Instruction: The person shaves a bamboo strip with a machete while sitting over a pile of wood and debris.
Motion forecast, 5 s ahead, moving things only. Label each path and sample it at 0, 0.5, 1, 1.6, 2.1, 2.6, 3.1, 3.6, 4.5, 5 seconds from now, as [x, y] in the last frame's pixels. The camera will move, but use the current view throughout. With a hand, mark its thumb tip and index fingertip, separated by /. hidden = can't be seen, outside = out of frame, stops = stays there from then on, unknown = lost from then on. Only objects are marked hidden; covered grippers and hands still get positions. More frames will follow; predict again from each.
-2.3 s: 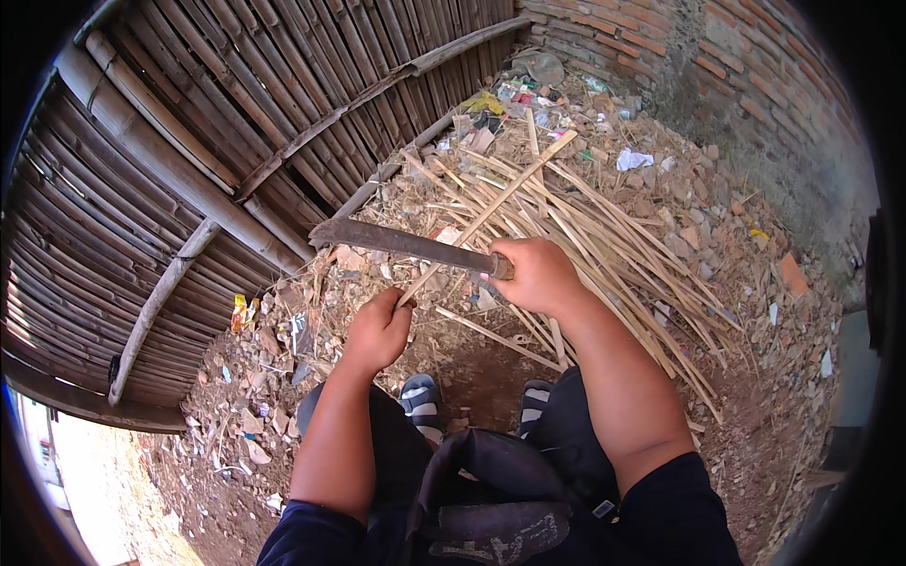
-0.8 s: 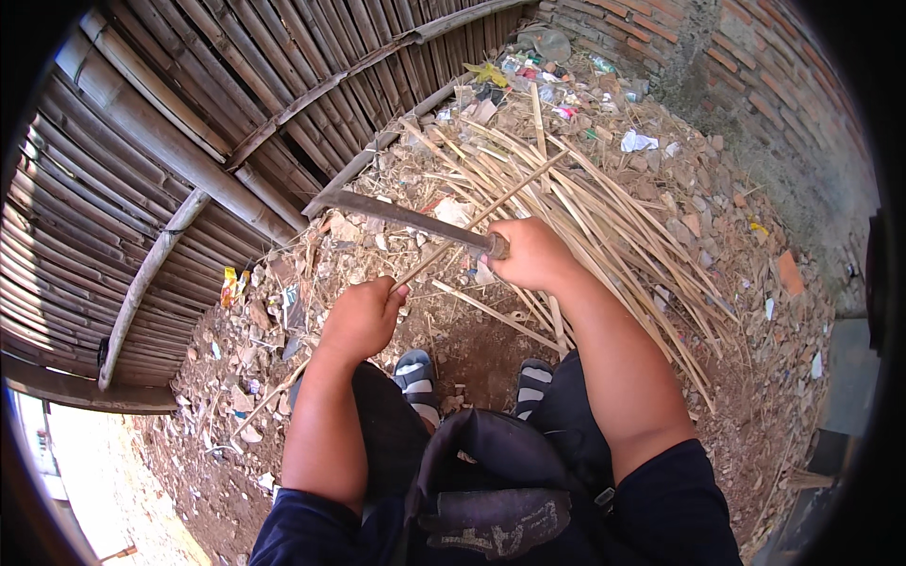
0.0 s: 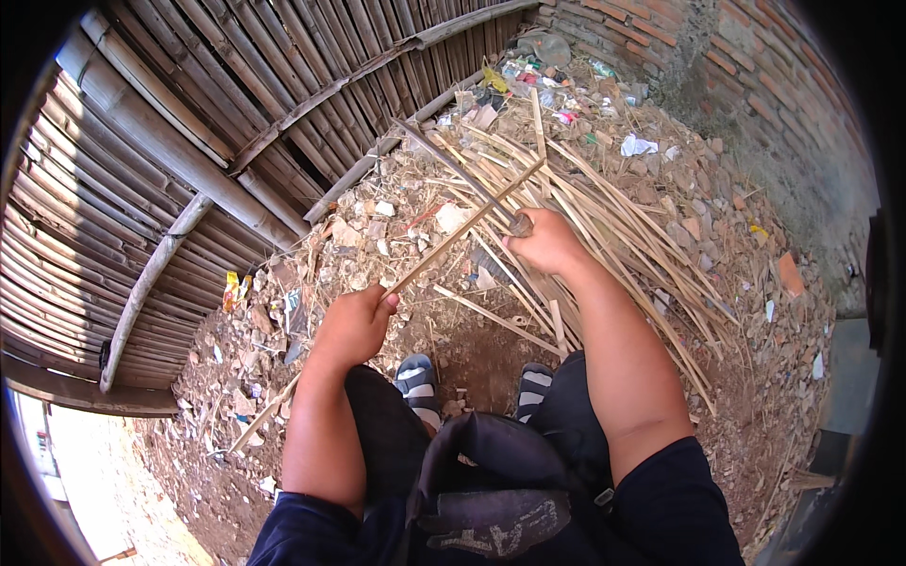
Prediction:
machete: [464, 175] [497, 152] [509, 147] [450, 190] [434, 213] [419, 238] [455, 186] [502, 153] [520, 131] [572, 132]
long bamboo strip: [391, 291] [392, 276] [396, 274] [399, 259] [405, 275] [400, 291] [390, 299] [391, 285] [394, 293] [401, 266]
left hand: [391, 297]/[382, 310] [388, 290]/[376, 301] [390, 288]/[375, 295] [393, 278]/[378, 287] [421, 296]/[388, 299] [420, 310]/[387, 313] [414, 316]/[381, 319] [400, 307]/[372, 322] [400, 318]/[370, 328] [389, 301]/[370, 317]
right hand: [503, 243]/[506, 233] [523, 223]/[528, 217] [539, 222]/[545, 211] [516, 241]/[520, 227] [503, 254]/[513, 244] [490, 270]/[499, 256] [500, 250]/[510, 240] [528, 228]/[538, 226] [536, 213]/[543, 207] [557, 202]/[566, 207]

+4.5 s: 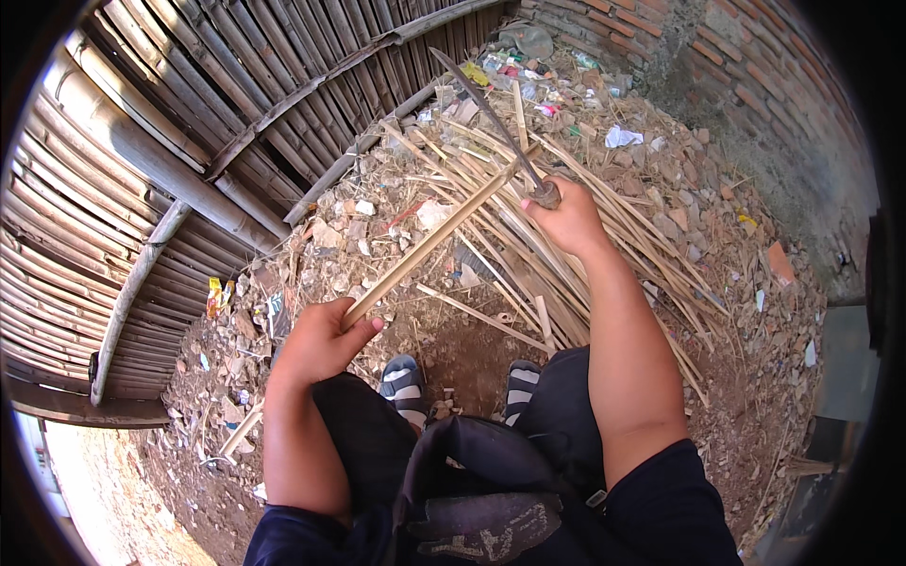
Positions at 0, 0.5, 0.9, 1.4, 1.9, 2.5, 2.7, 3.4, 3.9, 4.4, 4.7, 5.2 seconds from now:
machete: [498, 125] [553, 125] [565, 136] [623, 156] [665, 186] [389, 238] [424, 185] [416, 179] [399, 209] [394, 239] [407, 205] [397, 225]
long bamboo strip: [372, 297] [379, 269] [394, 272] [422, 254] [419, 229] [445, 208] [431, 206] [432, 210] [434, 224] [440, 228] [436, 224] [442, 215]
left hand: [379, 322]/[349, 334] [367, 305]/[349, 322] [379, 306]/[366, 315] [364, 311]/[353, 290] [344, 291]/[325, 292] [379, 285]/[358, 299] [382, 282]/[362, 298] [387, 283]/[368, 296] [389, 289]/[367, 302] [390, 292]/[367, 305] [389, 289]/[366, 302] [386, 288]/[366, 298]
right hand: [517, 209]/[524, 203] [539, 197]/[547, 201] [521, 179]/[516, 170] [573, 157]/[574, 161] [641, 159]/[634, 169] [478, 255]/[480, 235] [488, 240]/[495, 225] [480, 244]/[482, 228] [471, 250]/[475, 236] [473, 263]/[479, 247] [475, 251]/[482, 239] [478, 257]/[486, 245]

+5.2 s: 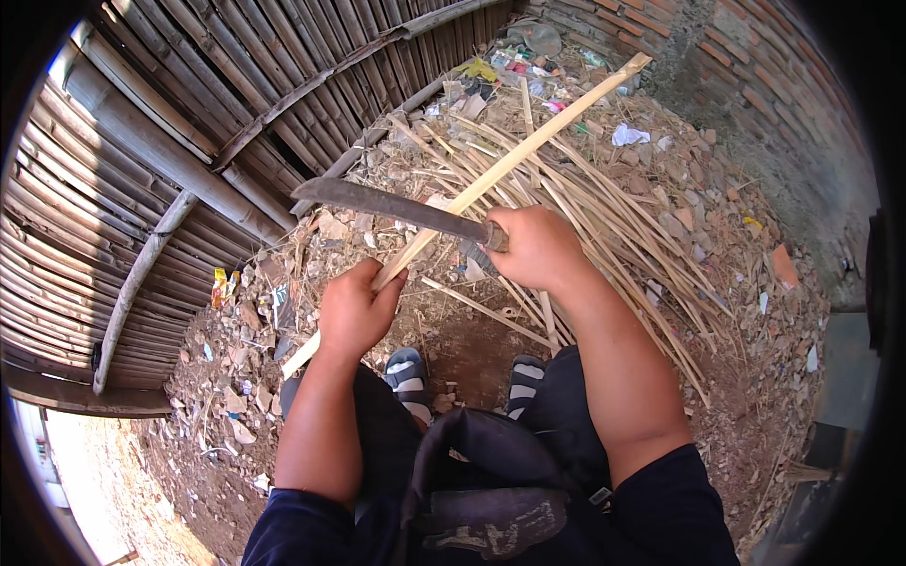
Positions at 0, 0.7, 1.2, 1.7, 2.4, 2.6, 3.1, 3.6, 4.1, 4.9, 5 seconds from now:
machete: [413, 214] [405, 223] [393, 216] [381, 248] [387, 239] [449, 153] [413, 192] [398, 243] [414, 201] [406, 246] [412, 226]
long bamboo strip: [459, 205] [463, 220] [450, 214] [459, 209] [453, 212] [441, 213] [445, 216] [446, 222] [440, 221] [448, 206] [447, 214]
right hand: [493, 249]/[501, 237] [480, 265]/[486, 254] [479, 258]/[479, 237] [470, 259]/[475, 244] [471, 255]/[478, 238] [491, 234]/[496, 218] [484, 245]/[488, 232] [482, 257]/[484, 244] [489, 248]/[489, 235] [489, 259]/[492, 247] [494, 254]/[499, 242]

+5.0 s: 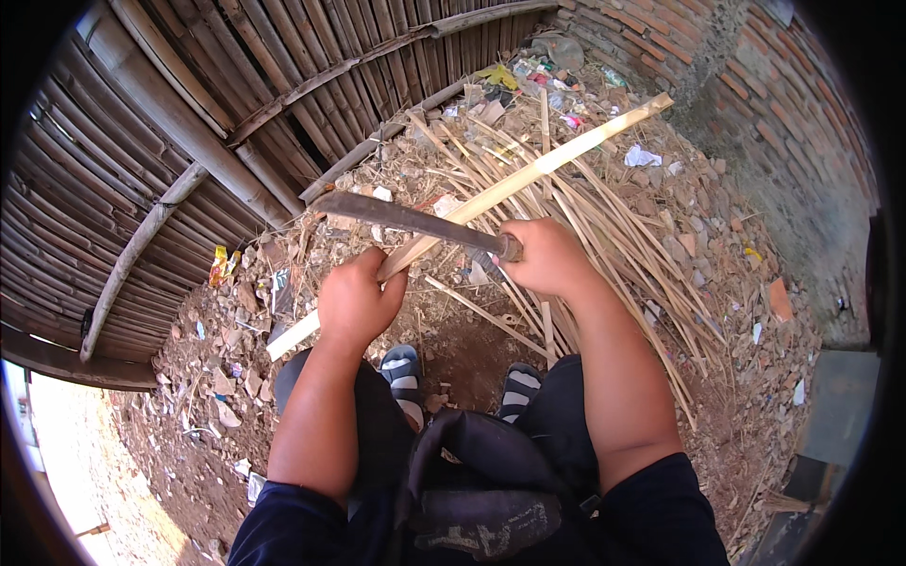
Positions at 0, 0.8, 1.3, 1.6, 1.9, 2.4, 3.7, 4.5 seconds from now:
machete: [425, 224] [470, 160] [457, 187] [435, 206] [428, 219] [412, 235] [421, 197] [428, 206]
long bamboo strip: [462, 215] [479, 187] [462, 199] [473, 204] [487, 194] [493, 198] [438, 235] [452, 234]
left hand: [398, 271]/[382, 272] [411, 268]/[387, 270] [401, 259]/[381, 255] [393, 262]/[383, 250] [407, 271]/[408, 258] [409, 259]/[407, 252] [402, 275]/[380, 288] [398, 281]/[379, 293]
right hand: [504, 259]/[509, 248] [536, 226]/[540, 213] [530, 238]/[533, 218] [511, 247]/[515, 227] [509, 252]/[510, 231] [498, 262]/[495, 237] [495, 253]/[492, 236] [495, 260]/[503, 248]

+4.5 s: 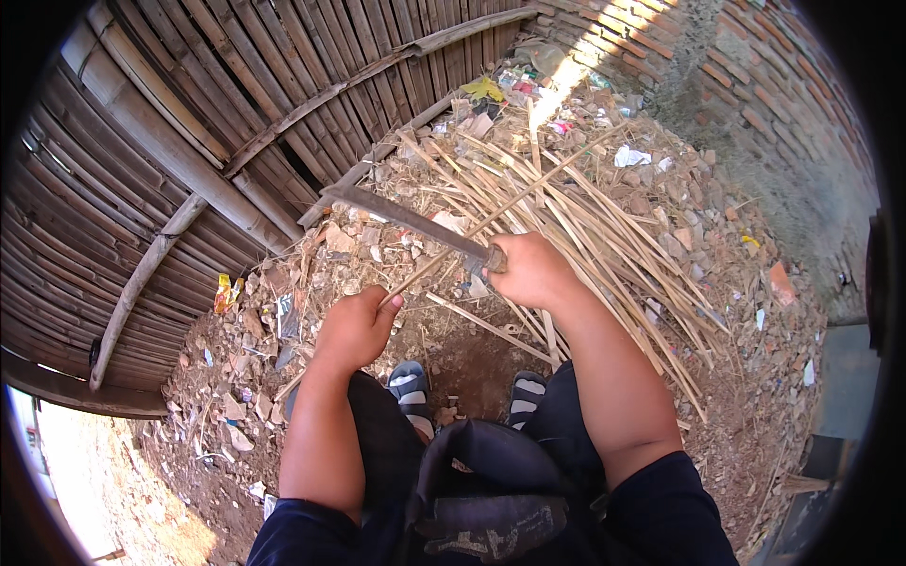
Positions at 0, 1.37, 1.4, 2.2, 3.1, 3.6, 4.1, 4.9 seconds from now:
machete: [422, 225] [400, 264] [416, 232] [481, 175] [628, 164] [606, 157] [599, 154] [610, 170]
long bamboo strip: [447, 250] [462, 249] [457, 247] [439, 252] [286, 326] [242, 361] [252, 400] [278, 459]
left hand: [398, 299]/[381, 312] [411, 290]/[396, 304] [412, 289]/[396, 304] [393, 306]/[382, 316] [271, 378]/[263, 381] [239, 413]/[234, 419] [274, 445]/[274, 457] [306, 500]/[301, 508]
right hand: [491, 272]/[498, 260] [473, 287]/[486, 272] [475, 283]/[487, 271] [511, 252]/[519, 247] [588, 201]/[597, 212] [576, 207]/[586, 215] stops

